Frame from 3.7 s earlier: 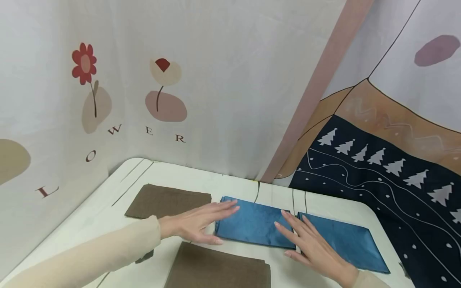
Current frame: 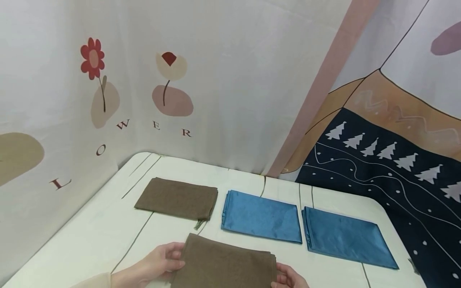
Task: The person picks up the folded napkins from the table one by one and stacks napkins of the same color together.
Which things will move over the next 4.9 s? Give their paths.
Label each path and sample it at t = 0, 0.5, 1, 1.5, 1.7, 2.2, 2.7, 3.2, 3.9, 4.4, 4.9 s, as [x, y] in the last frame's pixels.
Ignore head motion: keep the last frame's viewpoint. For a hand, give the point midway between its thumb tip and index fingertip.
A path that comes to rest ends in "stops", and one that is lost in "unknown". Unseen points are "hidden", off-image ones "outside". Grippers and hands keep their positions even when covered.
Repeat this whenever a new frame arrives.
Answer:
folded brown napkin: [227, 266] [227, 266] [229, 265] [230, 258] [231, 255] [231, 247] [225, 232] [219, 219] [204, 201] [189, 191] [178, 191]
left hand: [178, 256] [178, 256] [179, 255] [180, 242] [181, 240] [180, 233] [174, 219] [171, 206] [160, 189] [148, 179] [140, 178]

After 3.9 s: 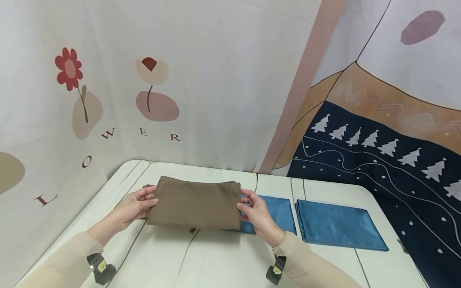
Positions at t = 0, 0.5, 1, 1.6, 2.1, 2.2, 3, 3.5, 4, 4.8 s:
folded brown napkin: [196, 204] [180, 195] [170, 196] [167, 197] [169, 198] stops
left hand: [152, 195] [140, 186] [131, 186] [127, 188] [129, 191] [129, 191] [129, 194] stops
right hand: [232, 198] [216, 189] [203, 190] [198, 193] [199, 194] [200, 195] [200, 197] stops

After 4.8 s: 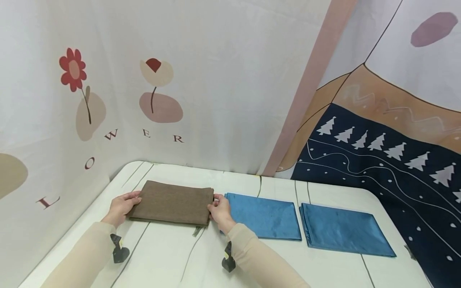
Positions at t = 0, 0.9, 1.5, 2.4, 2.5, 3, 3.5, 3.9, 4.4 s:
left hand: [133, 196] [132, 197] [126, 189] [173, 181] [179, 184] [203, 197] [212, 207] [214, 208] [215, 209]
right hand: [203, 201] [203, 202] [215, 199] [243, 198] [248, 198] [269, 202] [286, 209] [292, 212] [293, 214]

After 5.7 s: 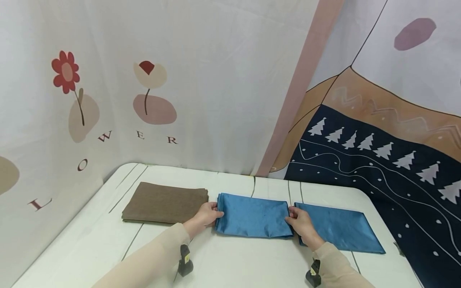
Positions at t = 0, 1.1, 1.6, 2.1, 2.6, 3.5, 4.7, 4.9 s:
folded blue satin napkin: [254, 217] [255, 214] [268, 214] [292, 215] [314, 216] [339, 222] stops
left hand: [213, 210] [215, 205] [227, 205] [249, 205] [269, 208] [293, 214] stops
right hand: [282, 214] [286, 211] [300, 211] [324, 212] [344, 213] [370, 218] [372, 224] [371, 226]

